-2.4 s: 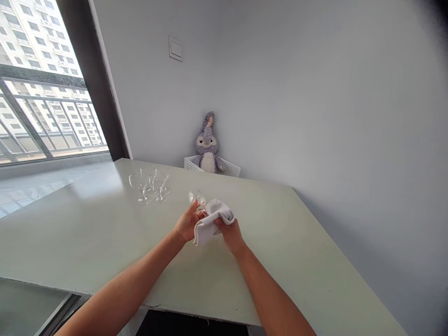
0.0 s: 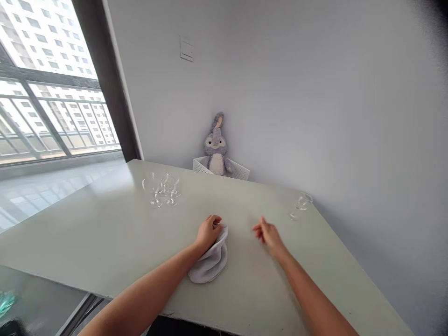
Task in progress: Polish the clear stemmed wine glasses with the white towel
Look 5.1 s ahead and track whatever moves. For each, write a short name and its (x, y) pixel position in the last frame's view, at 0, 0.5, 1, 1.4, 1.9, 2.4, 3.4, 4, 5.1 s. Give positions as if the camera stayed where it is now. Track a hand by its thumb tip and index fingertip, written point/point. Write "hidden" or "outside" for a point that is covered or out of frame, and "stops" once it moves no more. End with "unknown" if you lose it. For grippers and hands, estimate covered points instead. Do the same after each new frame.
white towel: (211, 260) (206, 255) (239, 233) (245, 234) (225, 239) (232, 234) (236, 243) (231, 237) (230, 223)
clear stemmed wine glass: (171, 193) (171, 193) (178, 190) (210, 207) (221, 223) (227, 225) (232, 230) (230, 228) (228, 226)
left hand: (221, 226)/(222, 221) (185, 202)/(172, 197) (188, 192)/(177, 187) (213, 211)/(206, 198) (217, 222)/(220, 208) (221, 222)/(228, 215) (224, 231)/(224, 232) (223, 230)/(223, 230) (221, 235)/(218, 240)
right hand: (261, 218)/(254, 230) (218, 230)/(224, 241) (254, 217)/(247, 218) (255, 215)/(249, 217) (221, 234)/(217, 227) (240, 218)/(231, 223) (238, 246)/(232, 239) (236, 231)/(228, 228) (227, 225)/(223, 226)

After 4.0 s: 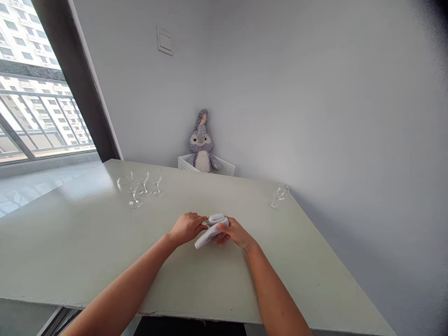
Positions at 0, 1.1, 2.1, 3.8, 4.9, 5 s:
white towel: (211, 230) (212, 217) (217, 212) hidden (198, 233) (198, 233)
clear stemmed wine glass: (212, 222) (210, 221) (211, 209) (206, 217) (210, 222) (221, 211)
left hand: (206, 225)/(207, 225) (205, 230)/(202, 235) (208, 225)/(210, 223) (214, 226)/(208, 209) (216, 228)/(206, 205) (217, 230)/(210, 207)
right hand: (218, 224)/(211, 222) (210, 220)/(207, 221) (215, 217)/(215, 210) unknown

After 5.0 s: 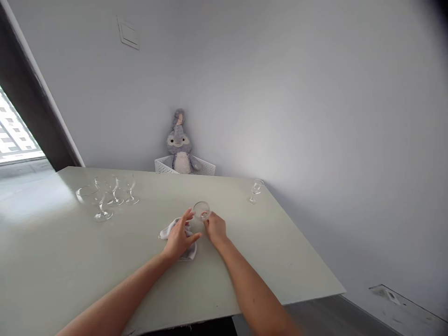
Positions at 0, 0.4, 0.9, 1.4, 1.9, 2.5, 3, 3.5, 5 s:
white towel: (179, 239) (179, 239) (179, 239) (179, 239) (179, 239) (186, 229) (211, 203) (187, 232) (208, 216)
clear stemmed wine glass: (202, 213) (234, 197) (247, 189) stops
clear stemmed wine glass: (130, 189) (130, 189) (130, 189) (130, 189) (130, 189) (159, 194) (180, 210) (186, 218) (197, 223)
left hand: (199, 232)/(190, 210) (197, 232)/(197, 217) (196, 232)/(197, 217) (170, 212)/(168, 207) (142, 192)/(125, 188) (166, 200)/(164, 200) (174, 212)/(176, 207) (179, 219)/(187, 212) (188, 225)/(189, 237)
right hand: (204, 218)/(202, 217) (229, 205)/(228, 207) (243, 196)/(243, 196) (246, 199)/(251, 198) (221, 211)/(219, 218) (197, 209)/(198, 214) (208, 211)/(209, 204) (187, 225)/(183, 220) (213, 218)/(211, 219)

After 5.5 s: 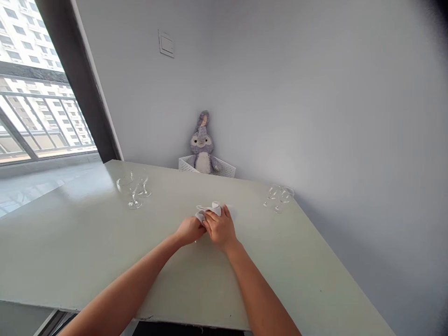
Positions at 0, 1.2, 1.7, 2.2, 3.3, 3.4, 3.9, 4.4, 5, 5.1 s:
white towel: (212, 212) (214, 224) (210, 221) (207, 234) (199, 251) stops
clear stemmed wine glass: (206, 219) (213, 207) (199, 217) (198, 212) (195, 209) (196, 211) (226, 216) (284, 207) stops
left hand: (207, 227)/(201, 235) (210, 228)/(212, 208) (206, 213)/(205, 210) (201, 211)/(204, 206) (203, 215)/(196, 199) (203, 216)/(196, 199) (216, 232)/(209, 204) (214, 230)/(214, 215) (211, 224)/(210, 212) (200, 212)/(199, 204)
right hand: (205, 222)/(201, 218) (213, 215)/(211, 217) (206, 227)/(205, 227) (209, 223)/(208, 225) (194, 234)/(197, 238) (200, 229)/(203, 228) (218, 214)/(216, 212) (277, 214)/(277, 214) (283, 215)/(288, 213) (280, 215)/(282, 214)

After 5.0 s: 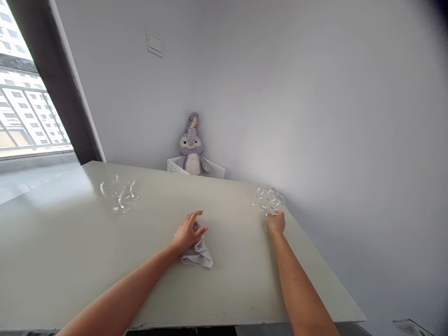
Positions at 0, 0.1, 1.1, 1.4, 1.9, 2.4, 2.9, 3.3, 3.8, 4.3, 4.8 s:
white towel: (197, 250) (197, 250) (206, 237) (226, 223) (210, 239) (212, 231) (208, 230) (205, 233) (221, 233) (219, 237) (219, 228)
clear stemmed wine glass: (115, 197) (115, 197) (146, 198) (196, 214) (206, 224) (207, 224) (207, 224) (207, 224) (209, 228) (210, 229) (210, 224)
left hand: (203, 225)/(202, 213) (192, 213)/(190, 206) (157, 199)/(144, 193) (197, 219)/(193, 203) (203, 229)/(209, 213) (206, 231)/(207, 215) (198, 222)/(210, 209) (199, 222)/(208, 213) (207, 234)/(208, 224) (204, 232)/(202, 238) (204, 225)/(206, 220)
right hand: (270, 213)/(274, 211) (267, 213)/(269, 212) (223, 217)/(221, 221) (225, 220)/(225, 218) (203, 235)/(199, 228) (209, 235)/(205, 230) (208, 233)/(202, 231) (208, 229)/(206, 225) (217, 229)/(215, 229) (216, 235)/(213, 232) (220, 220)/(215, 219)

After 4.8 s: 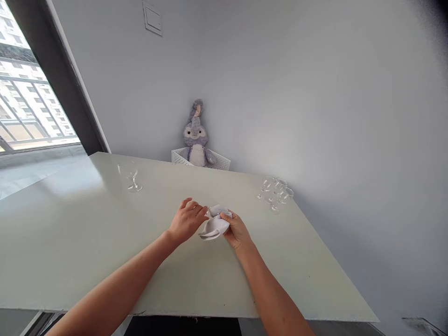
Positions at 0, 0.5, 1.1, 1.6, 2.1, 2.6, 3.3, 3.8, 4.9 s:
white towel: (216, 224) (215, 213) (221, 202) (215, 214) (220, 209) (215, 217) (214, 213) (230, 208) (203, 231)
clear stemmed wine glass: (212, 217) (207, 220) (204, 206) (209, 216) (213, 213) (217, 207) (199, 213) (193, 209) (189, 202)
left hand: (206, 217)/(208, 212) (200, 220)/(202, 231) (200, 210)/(199, 219) (205, 227)/(200, 231) (206, 218)/(206, 206) (213, 228)/(212, 206) (202, 206)/(201, 206) (195, 201)/(190, 200) (200, 208)/(188, 195)
right hand: (222, 213)/(218, 211) (217, 224)/(208, 226) (217, 223)/(213, 207) (215, 218)/(209, 218) (230, 207)/(225, 204) (211, 215)/(210, 210) (209, 222)/(207, 214) (230, 208)/(228, 210) (208, 219)/(199, 225)

